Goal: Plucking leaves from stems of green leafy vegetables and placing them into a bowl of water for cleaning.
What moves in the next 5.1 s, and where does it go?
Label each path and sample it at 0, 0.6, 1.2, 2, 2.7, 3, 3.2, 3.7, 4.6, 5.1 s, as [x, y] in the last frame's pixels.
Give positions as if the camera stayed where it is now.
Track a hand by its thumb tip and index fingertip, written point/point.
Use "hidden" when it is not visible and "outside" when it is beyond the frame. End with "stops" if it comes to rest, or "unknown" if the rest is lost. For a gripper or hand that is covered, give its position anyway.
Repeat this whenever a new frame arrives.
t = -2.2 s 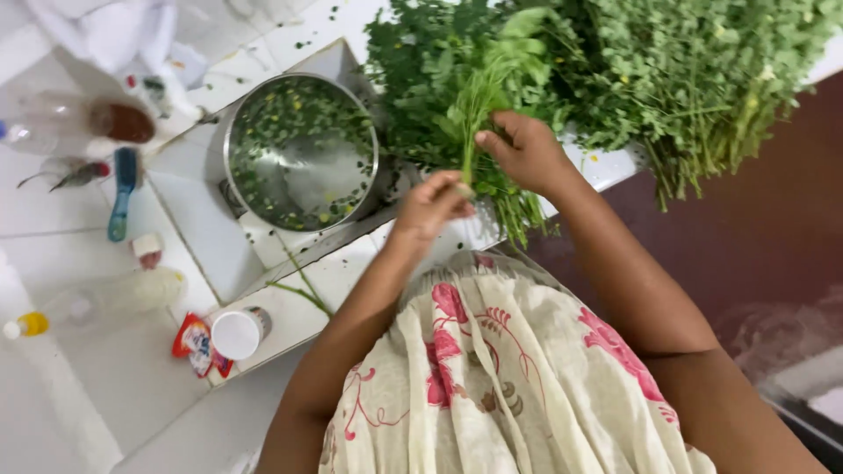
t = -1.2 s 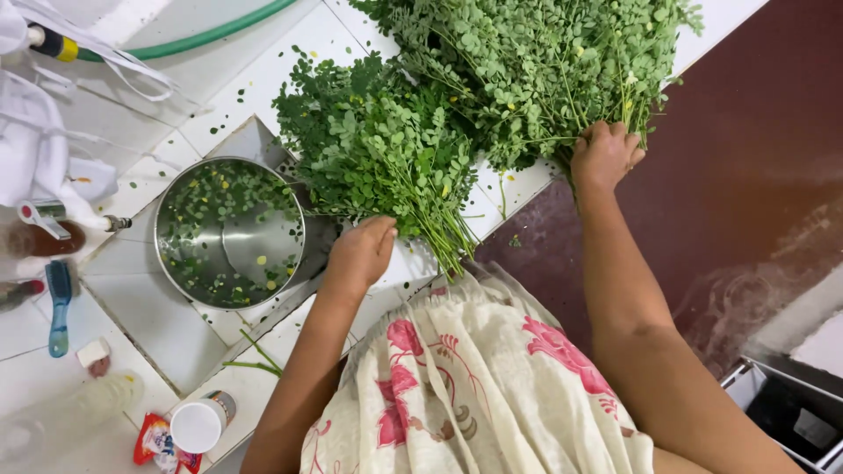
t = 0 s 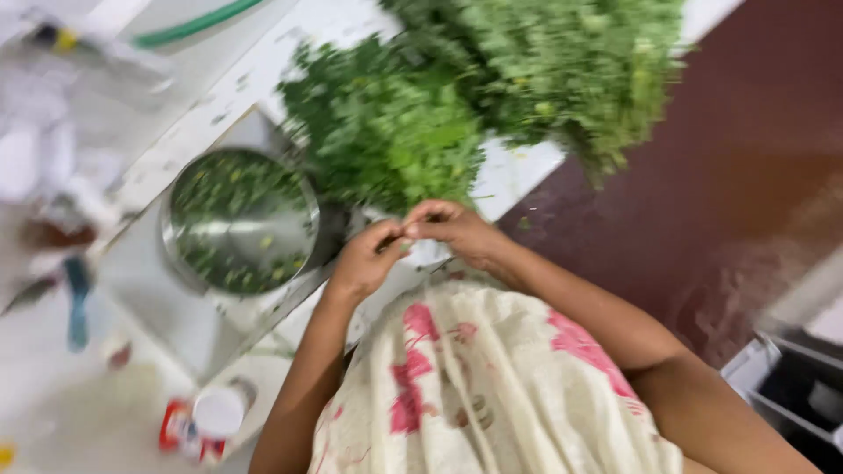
leafy moringa sprig: [415, 165] [246, 229] [119, 183] [414, 154] hidden hidden hidden hidden hidden hidden
leafy moringa sprig: hidden hidden hidden hidden [644, 39] [654, 1] outside [249, 132] [234, 230] [198, 238]
left hand: [408, 240]/[408, 233] [260, 251]/[256, 246] [127, 299]/[133, 292] [422, 234]/[424, 230] [424, 246]/[426, 240] [425, 251]/[419, 251] [424, 235]/[426, 223] [301, 207]/[313, 199] [216, 246]/[223, 242] [160, 299]/[168, 285]
right hand: [407, 231]/[405, 219] [413, 184]/[408, 178] [456, 179]/[452, 174] [526, 161]/[524, 157] [642, 92]/[638, 92] [662, 73]/[664, 76] [625, 87]/[632, 81] [373, 227]/[372, 213] [411, 208]/[404, 204] [412, 193]/[408, 189]

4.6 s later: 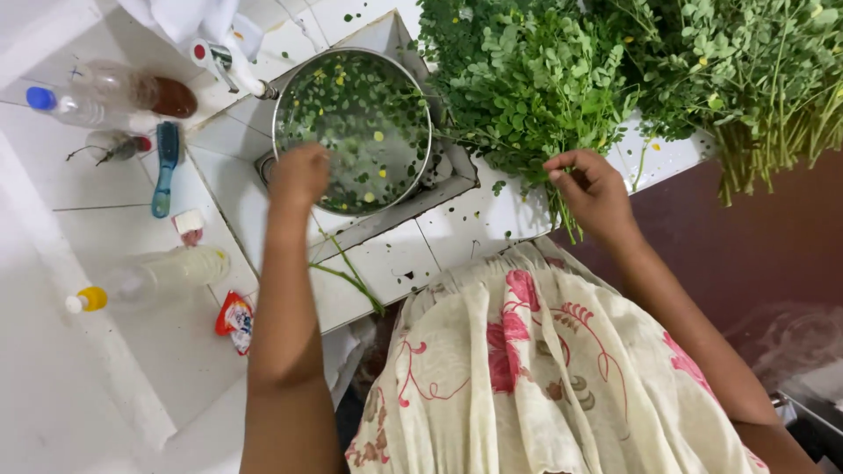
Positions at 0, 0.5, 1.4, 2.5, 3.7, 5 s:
leafy moringa sprig: [342, 145] [319, 142] [575, 108] hidden hidden hidden
large long-stemmed moringa branch: hidden hidden hidden [814, 29] [792, 15] [447, 109]
left hand: [322, 157]/[327, 154] [268, 194]/[277, 183] [553, 189]/[543, 175] [498, 203]/[498, 190] [489, 209]/[483, 196] [421, 276]/[437, 270]
right hand: [552, 173]/[547, 167] [559, 157]/[558, 152] [709, 152]/[713, 144] outside [793, 99]/[792, 106] [460, 175]/[432, 166]

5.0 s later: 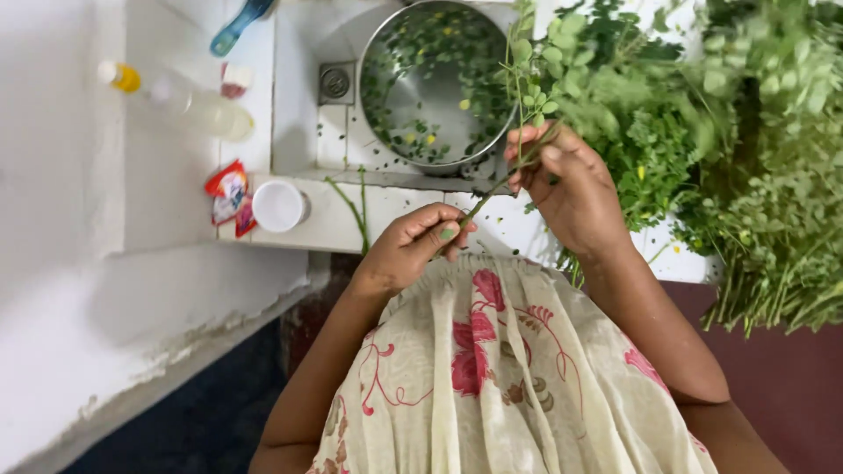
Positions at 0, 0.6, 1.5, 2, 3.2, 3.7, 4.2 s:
large long-stemmed moringa branch: [573, 86] [587, 72] [570, 80] [526, 34] outside outside hidden
left hand: [453, 224]/[468, 226] [429, 213]/[438, 205] [457, 208]/[457, 212] [459, 144]/[446, 155] outside outside [522, 61]/[523, 57]
right hand: [547, 149]/[524, 130] [539, 121]/[526, 115] [536, 133]/[521, 144] [514, 49]/[496, 54] outside outside unknown

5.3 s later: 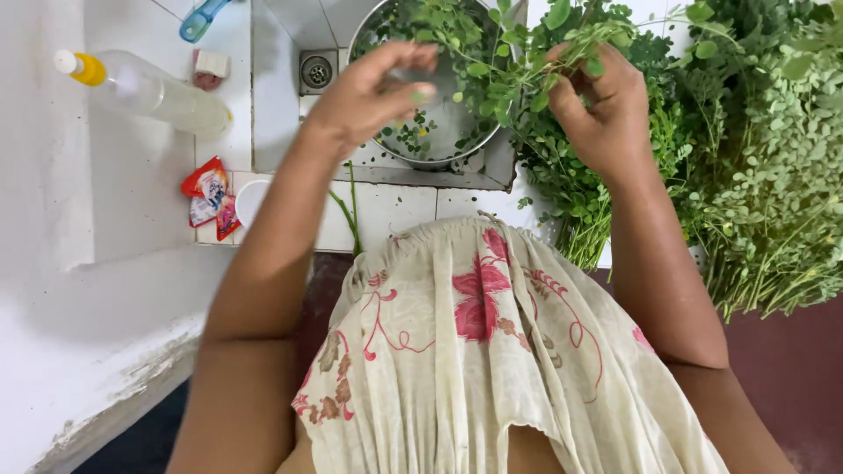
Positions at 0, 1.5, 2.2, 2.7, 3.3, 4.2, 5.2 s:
large long-stemmed moringa branch: [553, 55] [550, 82] outside outside [444, 30] outside [455, 21]
left hand: [428, 89]/[433, 56] [453, 60]/[460, 63] [489, 96]/[493, 96] [332, 4]/[340, 25] [546, 152]/[554, 147] [491, 155]/[499, 155] [249, 282]/[247, 269]
right hand: [559, 76]/[546, 75] [549, 94]/[545, 77] [537, 56]/[527, 44] [512, 48]/[511, 53] [505, 69]/[494, 81] [616, 29]/[630, 22] [533, 128]/[553, 121]

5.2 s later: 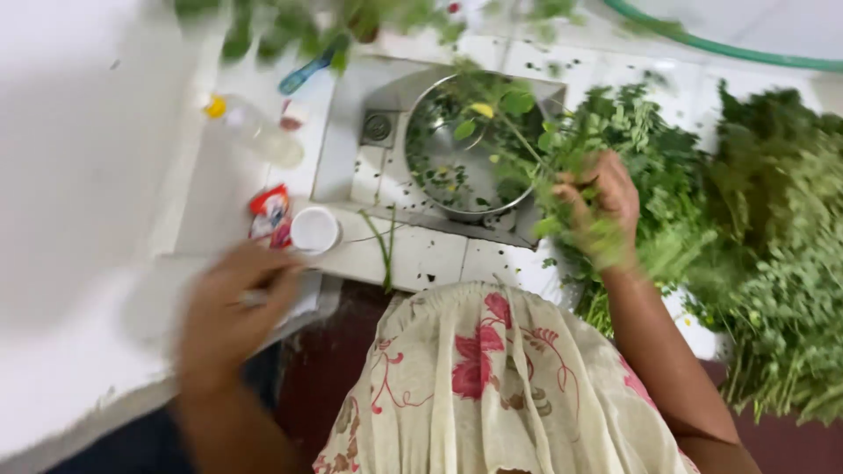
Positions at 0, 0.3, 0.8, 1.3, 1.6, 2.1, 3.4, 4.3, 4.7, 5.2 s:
large long-stemmed moringa branch: [494, 99] [465, 155] [418, 170] [402, 192] [401, 224] [403, 267] hidden [477, 158] [466, 149] [476, 142]
left hand: [297, 275]/[298, 264] [325, 298]/[317, 283] [364, 213]/[352, 200] [355, 234]/[360, 237] [353, 226]/[349, 234] [444, 222]/[437, 201] [299, 330]/[284, 302] [347, 205]/[365, 186] [426, 153]/[429, 153] [449, 127]/[447, 136]
right hand: [550, 187]/[568, 184] [510, 200]/[516, 192] [489, 213]/[498, 215] [499, 205]/[509, 211] [472, 254]/[470, 234] [460, 242]/[468, 232] unknown

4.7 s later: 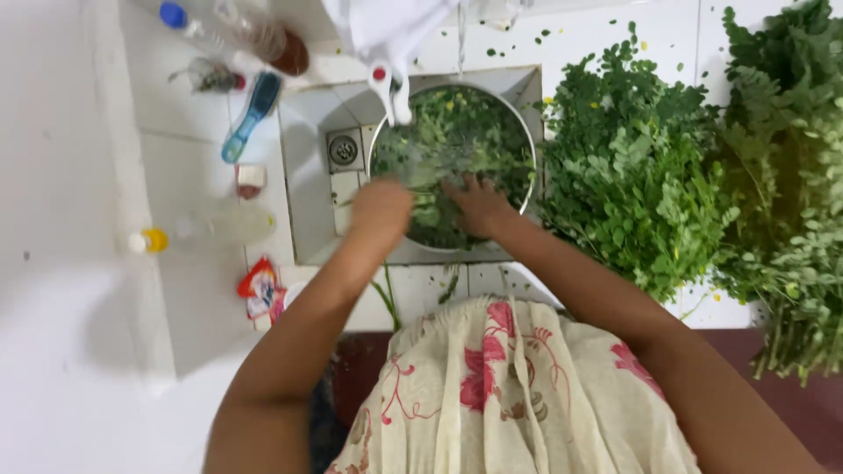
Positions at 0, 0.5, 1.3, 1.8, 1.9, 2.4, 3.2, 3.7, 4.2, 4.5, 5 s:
large long-stemmed moringa branch: [441, 178] [452, 162] [446, 195] [416, 271] [421, 272] [384, 245] [667, 231] [693, 242] [704, 253] stops
left hand: [398, 207]/[401, 201] [416, 164]/[417, 170] [381, 194]/[390, 193] [282, 306]/[315, 279] [257, 318]/[299, 286] [233, 303]/[246, 300] [643, 329]/[641, 306] [654, 323]/[659, 306] [624, 317]/[596, 309] [633, 320]/[611, 315] [586, 336]/[575, 340]
right hand: [455, 218]/[446, 187] [473, 198]/[464, 181] [500, 188]/[487, 186] [509, 181]/[503, 166] [512, 170]/[500, 144] [547, 174]/[533, 168] [694, 303]/[725, 291] [634, 313]/[648, 319] [694, 347]/[695, 344] [825, 332]/[831, 336] [828, 319]/outside

